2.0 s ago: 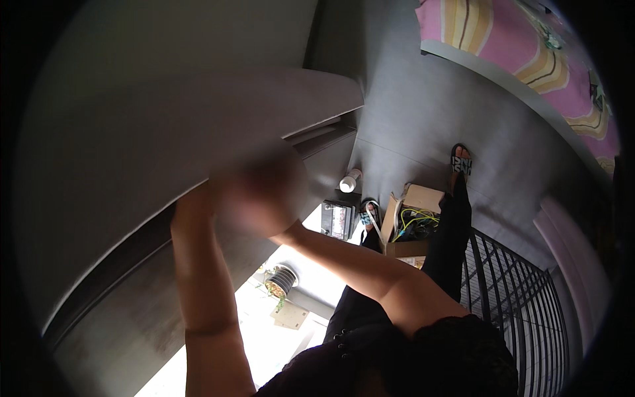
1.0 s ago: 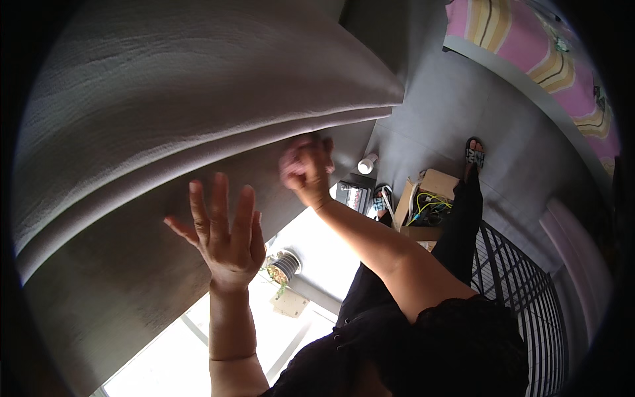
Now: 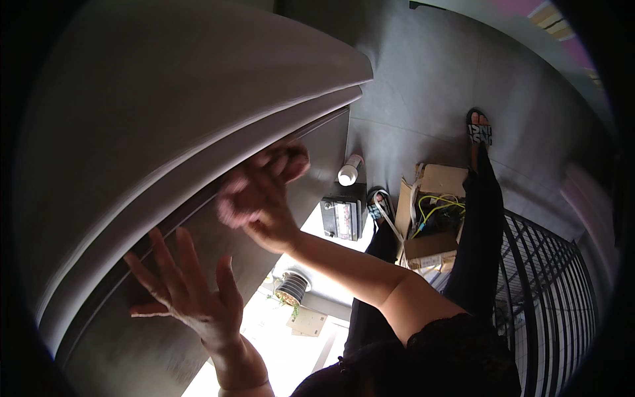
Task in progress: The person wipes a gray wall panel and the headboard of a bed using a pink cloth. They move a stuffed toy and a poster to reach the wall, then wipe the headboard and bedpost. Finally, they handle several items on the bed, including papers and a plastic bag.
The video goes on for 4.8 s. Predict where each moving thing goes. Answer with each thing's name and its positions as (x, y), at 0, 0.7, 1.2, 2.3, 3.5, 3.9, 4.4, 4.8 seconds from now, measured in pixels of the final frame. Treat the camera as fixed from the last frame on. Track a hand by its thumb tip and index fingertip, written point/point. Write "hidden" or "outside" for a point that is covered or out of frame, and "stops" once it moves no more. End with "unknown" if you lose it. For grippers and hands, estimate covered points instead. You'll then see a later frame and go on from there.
pink fluffy cloth: (260, 182) (329, 147) (314, 180) (183, 286) outside (241, 313) (143, 365) hidden
left hand: (221, 259)/(181, 231) (301, 192)/(288, 172) (266, 266)/(252, 249) (196, 385)/(184, 380) (186, 391)/(176, 372) (216, 369)/(220, 354) outside unknown
right hand: (238, 217)/(235, 193) (321, 142)/(320, 134) (307, 182)/(308, 176) (172, 292)/(174, 267) outside (263, 320)/(264, 322) (148, 365)/(135, 366) unknown

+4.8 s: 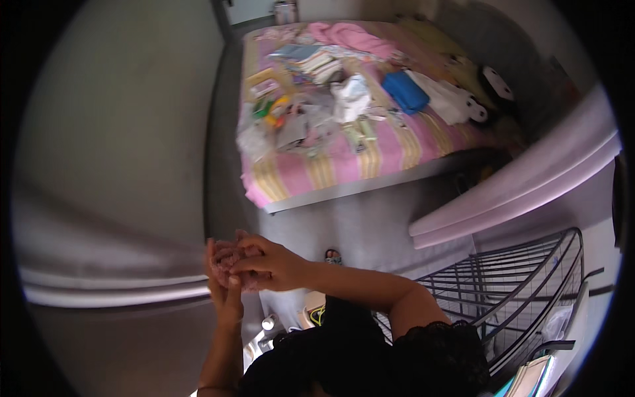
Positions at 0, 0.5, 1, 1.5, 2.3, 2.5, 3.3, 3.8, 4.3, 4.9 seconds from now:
pink fluffy cloth: (236, 262) (375, 168) (427, 160) (436, 133) (503, 143) (506, 143) (547, 138) (600, 172) (599, 178) hidden
lilac curtain: (526, 189) (526, 189) (526, 189) (526, 189) (580, 171) (580, 156) (588, 157) (604, 130) (602, 111) hidden
left hand: (233, 277)/(215, 244) (378, 159)/(378, 156) (432, 152)/(432, 158) (436, 128)/(442, 135) (506, 135)/(507, 143) (506, 132)/(507, 141) (550, 131)/(552, 141) (606, 162)/(607, 172) (611, 146)/(613, 152) (606, 128)/(613, 150)
right hand: (248, 280)/(235, 271) (381, 179)/(384, 156) (432, 167)/(438, 150) (439, 135)/(449, 122) (573, 185)/(593, 214) (565, 155)/(585, 187) (588, 157)/(596, 151) (595, 169)/(604, 177) (594, 174)/(600, 174) unknown

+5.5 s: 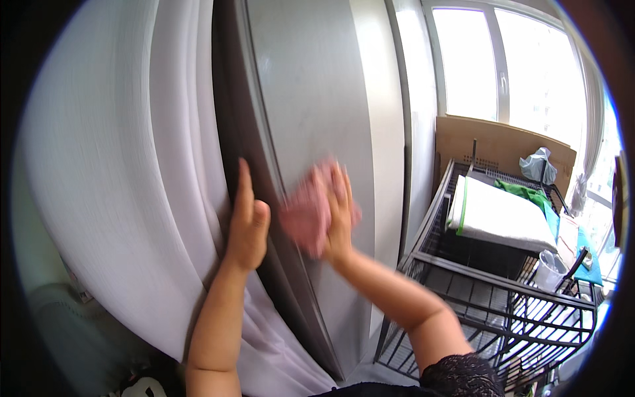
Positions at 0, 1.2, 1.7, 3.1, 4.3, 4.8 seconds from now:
pink fluffy cloth: (316, 210) outside (378, 129) (378, 106) (370, 98) (385, 213)
lilac curtain: (139, 189) (322, 293) stops
left hand: (265, 207)/(241, 162) (279, 212)/(230, 177) (276, 234)/(240, 201) (368, 127)/(378, 104) (372, 126)/(382, 105) (358, 167)/(371, 146)
right hand: (301, 219)/(312, 179) outside (360, 133)/(374, 114) (363, 98)/(377, 88) (366, 99)/(369, 85) (380, 200)/(378, 208)

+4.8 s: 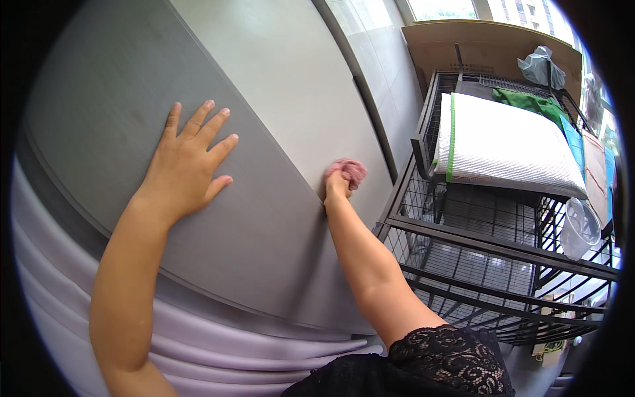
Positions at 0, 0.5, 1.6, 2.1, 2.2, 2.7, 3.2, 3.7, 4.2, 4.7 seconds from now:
pink fluffy cloth: (345, 174) (276, 182) (284, 286) (324, 176) (331, 180) (302, 308) (287, 242) (248, 209) (360, 307) (362, 293)
left hand: (226, 177)/(234, 139) (216, 189)/(223, 155) (215, 215)/(223, 185) (191, 197)/(200, 168) (190, 193)/(201, 165) (204, 191)/(209, 158) (151, 199)/(129, 172) (179, 201)/(178, 167) (226, 222)/(235, 191) (238, 225)/(246, 194)
right hand: (331, 163)/(337, 169) (274, 190)/(277, 166) (267, 305)/(264, 279) (319, 180)/(312, 178) (322, 184)/(314, 180) (291, 321)/(284, 305) (269, 254)/(277, 231) (239, 239)/(237, 194) (359, 292)/(362, 291) (353, 291)/(358, 288)

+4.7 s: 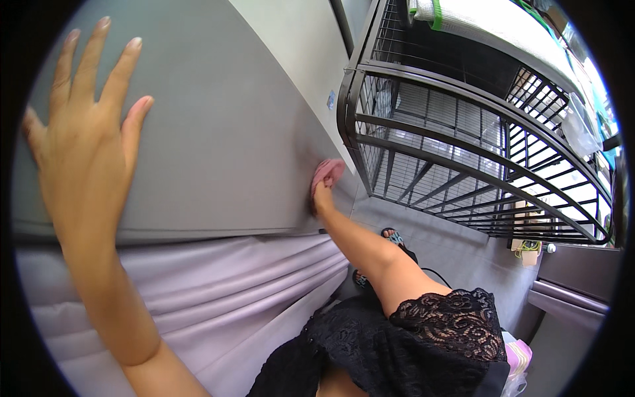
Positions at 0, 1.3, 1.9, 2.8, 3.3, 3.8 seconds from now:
pink fluffy cloth: (326, 176) (303, 213) (232, 205) (135, 287) (154, 256) (155, 241)
lilac curtain: (193, 303) (193, 303) (193, 303) (156, 226) (213, 230) (212, 226)
left hand: (124, 99)/(128, 45) (179, 131)/(172, 88) outside (190, 274)/(211, 240) (249, 358)/(252, 348) (261, 355)/(264, 348)
right hand: (316, 175)/(320, 172) (295, 213)/(289, 204) (224, 212)/(218, 197) (129, 288)/(120, 277) (141, 253)/(133, 249) (134, 241)/(135, 229)

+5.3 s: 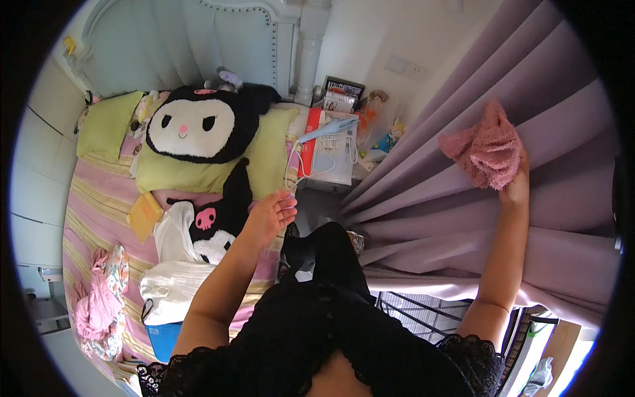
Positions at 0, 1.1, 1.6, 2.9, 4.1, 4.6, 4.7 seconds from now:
pink fluffy cloth: (484, 147) (396, 73) (374, 66) (346, 60) (341, 39) (346, 33) (347, 34)
lilac curtain: (486, 203) (500, 68) stops
left hand: (276, 193)/(287, 194) (326, 85)/(327, 89) (364, 50)/(362, 53) (343, 54)/(345, 58) outside outside outside
right hand: (508, 145)/(500, 122) (402, 71)/(404, 73) (378, 63)/(386, 64) (392, 68)/(391, 74) (346, 36)/(348, 24) (350, 31)/(354, 18) (351, 31)/(355, 19)

